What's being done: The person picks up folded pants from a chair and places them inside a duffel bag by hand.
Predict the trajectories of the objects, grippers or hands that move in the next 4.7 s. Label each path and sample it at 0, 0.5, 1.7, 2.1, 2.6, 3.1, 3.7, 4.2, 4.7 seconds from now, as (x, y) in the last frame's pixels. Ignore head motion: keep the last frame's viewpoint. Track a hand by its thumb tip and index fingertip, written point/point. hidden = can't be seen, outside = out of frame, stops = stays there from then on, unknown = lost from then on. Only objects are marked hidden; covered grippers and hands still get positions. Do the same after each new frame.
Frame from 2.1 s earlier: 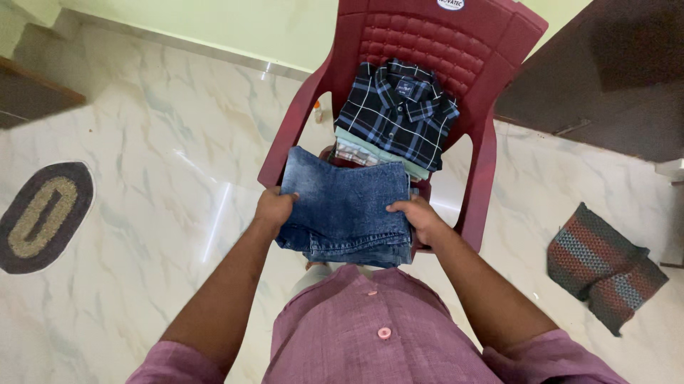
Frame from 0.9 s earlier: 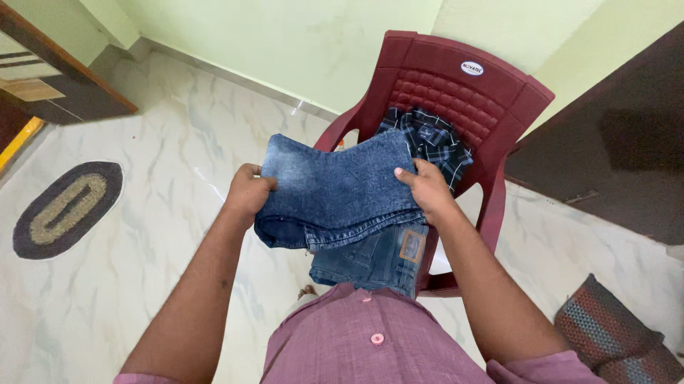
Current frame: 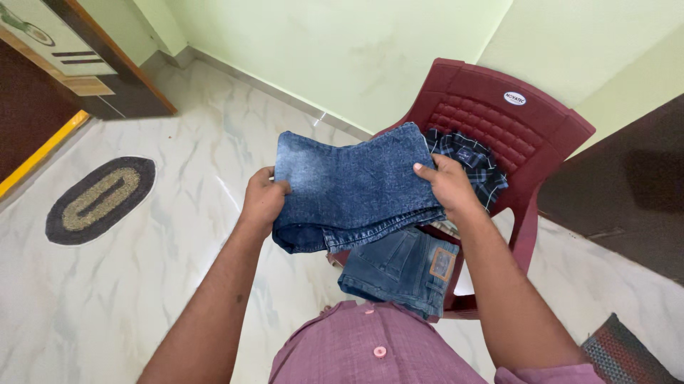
folded faded dark blue jeans: (355, 190) (329, 196) (316, 186) (303, 189) (295, 193) (284, 204) (268, 236) (237, 267) (196, 308)
left hand: (289, 187)/(287, 171) (255, 194)/(256, 176) (246, 189)/(243, 171) (235, 200)/(229, 179) (226, 210)/(220, 190) (213, 234)/(205, 215) (196, 284)/(179, 264) (165, 323)/(149, 303) (115, 377)/(100, 355)
right hand: (416, 165)/(409, 161) (391, 168)/(387, 166) (364, 143)/(359, 142) (347, 141)/(341, 140) (337, 141)/(331, 140) (323, 148)/(314, 146) (296, 171)/(291, 172) (259, 207)/(258, 194) (220, 251)/(217, 223)

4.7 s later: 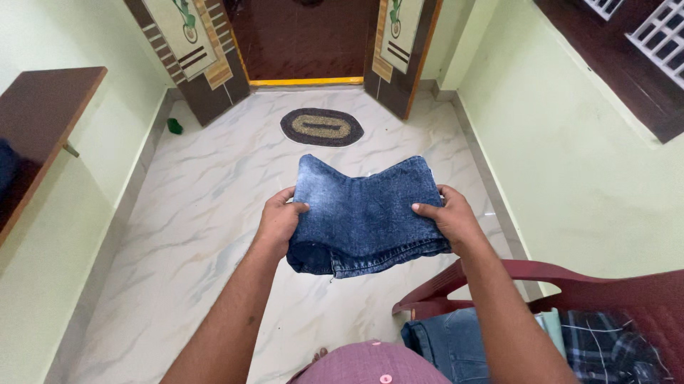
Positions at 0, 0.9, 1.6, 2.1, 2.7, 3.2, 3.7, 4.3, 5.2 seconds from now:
folded faded dark blue jeans: (367, 221) (302, 202) (282, 187) (269, 180) (266, 183) (245, 192) (211, 202) (164, 206) (127, 219)
left hand: (307, 206)/(309, 190) (226, 192)/(231, 174) (196, 187)/(201, 168) (183, 185)/(186, 165) (181, 194)/(181, 175) (158, 205)/(159, 185) (120, 216)/(122, 197) (62, 225)/(67, 205) (22, 242)/(29, 221)
right hand: (415, 207)/(424, 192) (364, 184)/(370, 173) (350, 167)/(355, 158) (337, 154)/(339, 146) (327, 156)/(328, 149) (301, 159)/(303, 152) (267, 165)/(271, 157) (221, 164)/(230, 152) (182, 176)/(194, 163)

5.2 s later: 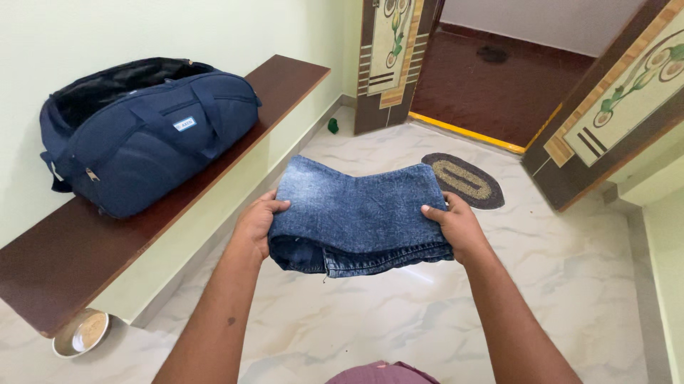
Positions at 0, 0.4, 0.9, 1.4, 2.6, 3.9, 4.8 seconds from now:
folded faded dark blue jeans: (360, 221) (357, 207) (357, 192) (357, 180) (315, 166) (255, 156) (239, 140)
left hand: (289, 204)/(293, 187) (288, 196)/(287, 180) (291, 185)/(290, 172) (294, 179)/(291, 169) (249, 169)/(248, 157) (181, 159)/(183, 148) (166, 149)/(165, 139)
right hand: (425, 207)/(429, 197) (417, 192)/(420, 182) (410, 171)/(411, 164) (406, 155)/(405, 148) (357, 137)/(356, 129) (302, 125)/(303, 118) (284, 113)/(285, 98)

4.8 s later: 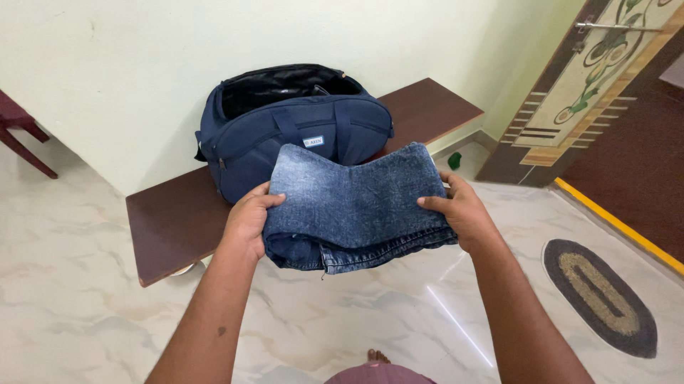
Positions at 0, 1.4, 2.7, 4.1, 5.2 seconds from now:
folded faded dark blue jeans: (358, 211) (372, 160) (322, 100) (296, 74) (291, 94)
left hand: (284, 198)/(288, 181) (305, 154)/(302, 143) (256, 80)/(261, 75) (229, 58)/(240, 59) (236, 92)/(242, 91)
right hand: (422, 201)/(430, 176) (431, 141)/(428, 121) (383, 90)/(389, 72) (356, 46)/(351, 45) (334, 58)/(330, 65)

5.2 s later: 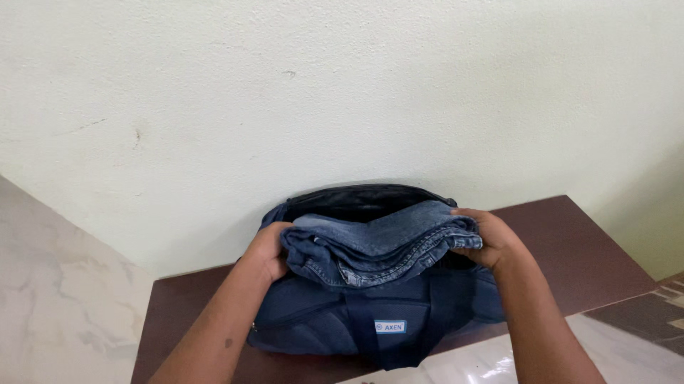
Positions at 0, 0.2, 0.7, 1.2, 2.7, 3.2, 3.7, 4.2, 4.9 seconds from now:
folded faded dark blue jeans: (376, 247) (375, 248) (378, 256) (381, 256) (373, 257) (376, 255) (371, 256) (362, 259) (352, 253)
left hand: (301, 226)/(310, 228) (300, 214)/(311, 220) (307, 218)/(300, 237) (323, 230)/(309, 246) (298, 296)/(297, 289) (332, 228)/(297, 263) (323, 241)/(310, 246) (310, 240)/(312, 240) (294, 261)/(289, 254)
right hand: (455, 210)/(445, 215) (448, 204)/(438, 214) (432, 238)/(440, 212) (428, 244)/(437, 226) (470, 280)/(457, 270) (415, 239)/(427, 239) (418, 248)/(406, 236) (408, 255)/(397, 244) (398, 266)/(384, 259)

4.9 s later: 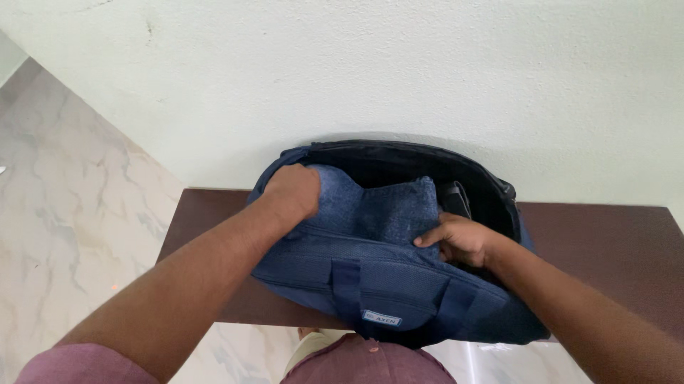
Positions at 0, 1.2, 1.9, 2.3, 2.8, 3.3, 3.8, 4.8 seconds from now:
folded faded dark blue jeans: (370, 213) (375, 206) (364, 209) (364, 206) (362, 207) (351, 204) (341, 217) (341, 217)
left hand: (306, 205)/(304, 197) (312, 206)/(312, 203) (300, 228)/(319, 202) (299, 237)/(321, 202) (300, 234)/(322, 200) (324, 242)/(323, 206) (330, 245)/(332, 214) (382, 225)/(393, 166)
right hand: (417, 242)/(405, 228) (419, 246)/(444, 212) (417, 253)/(403, 215) (415, 247)/(400, 214) (419, 245)/(401, 210) (393, 243)/(398, 211) (404, 254)/(416, 204) (415, 224)/(451, 193)

